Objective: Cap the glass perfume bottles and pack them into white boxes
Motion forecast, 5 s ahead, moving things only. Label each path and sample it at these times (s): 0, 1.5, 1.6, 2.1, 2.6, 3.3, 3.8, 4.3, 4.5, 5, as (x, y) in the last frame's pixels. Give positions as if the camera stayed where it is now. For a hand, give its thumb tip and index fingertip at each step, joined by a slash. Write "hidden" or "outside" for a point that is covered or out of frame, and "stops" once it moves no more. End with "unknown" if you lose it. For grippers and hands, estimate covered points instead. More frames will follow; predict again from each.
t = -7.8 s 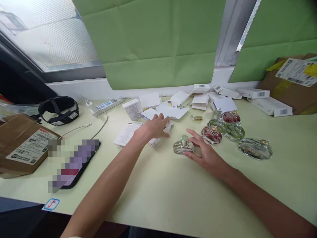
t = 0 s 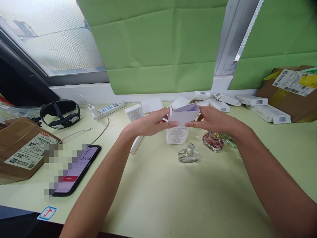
white box with printed text: (177, 134) (180, 134) (180, 134) (182, 136) (180, 137) (179, 136) (175, 128) (175, 128) (177, 130) (181, 136)
clear glass perfume bottle: (188, 155) (188, 155) (188, 155) (188, 155) (188, 155) (188, 155) (188, 155) (186, 154) (187, 153) (185, 121)
plain white cardboard insert: (183, 116) (180, 121) (180, 121) (180, 124) (178, 123) (181, 122) (176, 115) (174, 115) (176, 119) hidden
left hand: (179, 123)/(181, 121) (175, 130)/(183, 117) (176, 128)/(184, 117) (176, 131)/(185, 117) (175, 130)/(183, 118) (172, 123)/(179, 127) (168, 121)/(176, 118) (169, 124)/(175, 117) (170, 126)/(177, 119) (175, 133)/(174, 128)
right hand: (187, 127)/(183, 118) (181, 126)/(179, 127) (180, 126)/(179, 127) (180, 124)/(181, 127) (178, 127)/(178, 128) (184, 121)/(187, 117) (191, 139)/(190, 131) (192, 158)/(191, 150) (192, 155)/(192, 149) (194, 123)/(189, 114)

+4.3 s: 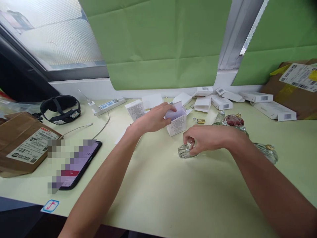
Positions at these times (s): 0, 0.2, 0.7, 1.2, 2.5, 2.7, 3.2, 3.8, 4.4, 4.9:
white box with printed text: (176, 124) (178, 126) (182, 132) (181, 133) (180, 135) (180, 135) (181, 131) (181, 131) (180, 133) (179, 134)
clear glass perfume bottle: (187, 151) (188, 149) (187, 117) (180, 120) hidden hidden (180, 122) (181, 124) (180, 126) (179, 127)
left hand: (170, 119)/(176, 112) (171, 122)/(179, 115) (176, 129)/(175, 124) (175, 130)/(177, 124) (179, 127)/(183, 118) (179, 127)/(184, 115) (177, 124)/(184, 110) (177, 124)/(185, 112) (177, 121)/(176, 121) (177, 119)/(173, 121)
right hand: (193, 154)/(192, 147) (194, 151)/(194, 145) (196, 118)/(192, 109) (188, 121)/(185, 113) (179, 122)/(179, 128) (181, 124)/(182, 131) (193, 106)/(191, 107) (190, 122)/(186, 121) (189, 129)/(193, 130) (189, 129)/(193, 131)

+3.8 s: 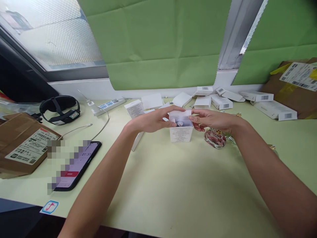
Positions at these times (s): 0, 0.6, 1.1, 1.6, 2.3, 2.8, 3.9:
white box with printed text: (181, 132) (179, 133) (179, 134) (188, 136) stops
clear glass perfume bottle: (180, 124) (179, 126) (179, 128) (187, 128) hidden hidden hidden
left hand: (177, 124)/(185, 112) (176, 122)/(176, 121) (177, 119)/(173, 121) (184, 121)/(180, 124) (184, 116)/(189, 114) (185, 124)/(187, 124) (186, 127)/(188, 126)
right hand: (190, 122)/(186, 121) (189, 129)/(193, 130) (189, 129)/(193, 131) (198, 135)/(200, 132) (192, 130)/(194, 129) (202, 131)/(192, 121) (193, 129)/(186, 126)

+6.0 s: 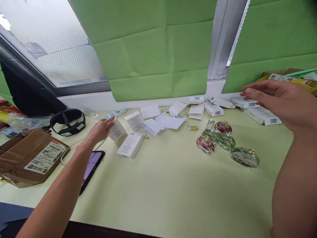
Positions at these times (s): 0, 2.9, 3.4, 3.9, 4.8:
red glass perfume bottle: (205, 144) (195, 138) (190, 134) (185, 131) (185, 131)
white box with flower picture: (213, 110) (208, 117) (188, 139) (182, 144) (179, 148)
left hand: (115, 121)/(114, 118) (197, 138)/(199, 129) (172, 127)/(173, 124) (173, 135)/(173, 134) (172, 138)/(170, 137)
right hand: (244, 93)/(242, 90) (229, 120)/(209, 121) (202, 138)/(188, 142) (198, 141)/(184, 142) (191, 160)/(185, 150)

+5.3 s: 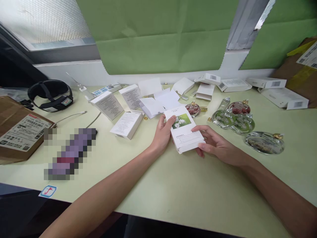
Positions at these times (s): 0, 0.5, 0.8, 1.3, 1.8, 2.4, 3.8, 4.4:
white box with flower picture: (184, 128) (183, 127) (192, 115) (195, 115) (194, 115) (165, 137) (159, 139) (154, 138)
green glass perfume bottle: (222, 118) (222, 118) (222, 118) (222, 118) (222, 118) (222, 118) (211, 126) (217, 127)
left hand: (176, 116)/(174, 116) (177, 117)/(176, 112) (196, 143)/(174, 103) (197, 142)/(197, 119) (197, 143)/(197, 124) (163, 154)/(169, 140) (162, 145)/(174, 129) (172, 109)/(172, 111)
right hand: (200, 145)/(192, 132) (199, 143)/(191, 130) (206, 136)/(200, 124) (206, 135)/(203, 126) (204, 138)/(202, 127) (228, 116)/(241, 100) (211, 125)/(214, 108) (242, 103)/(245, 91)

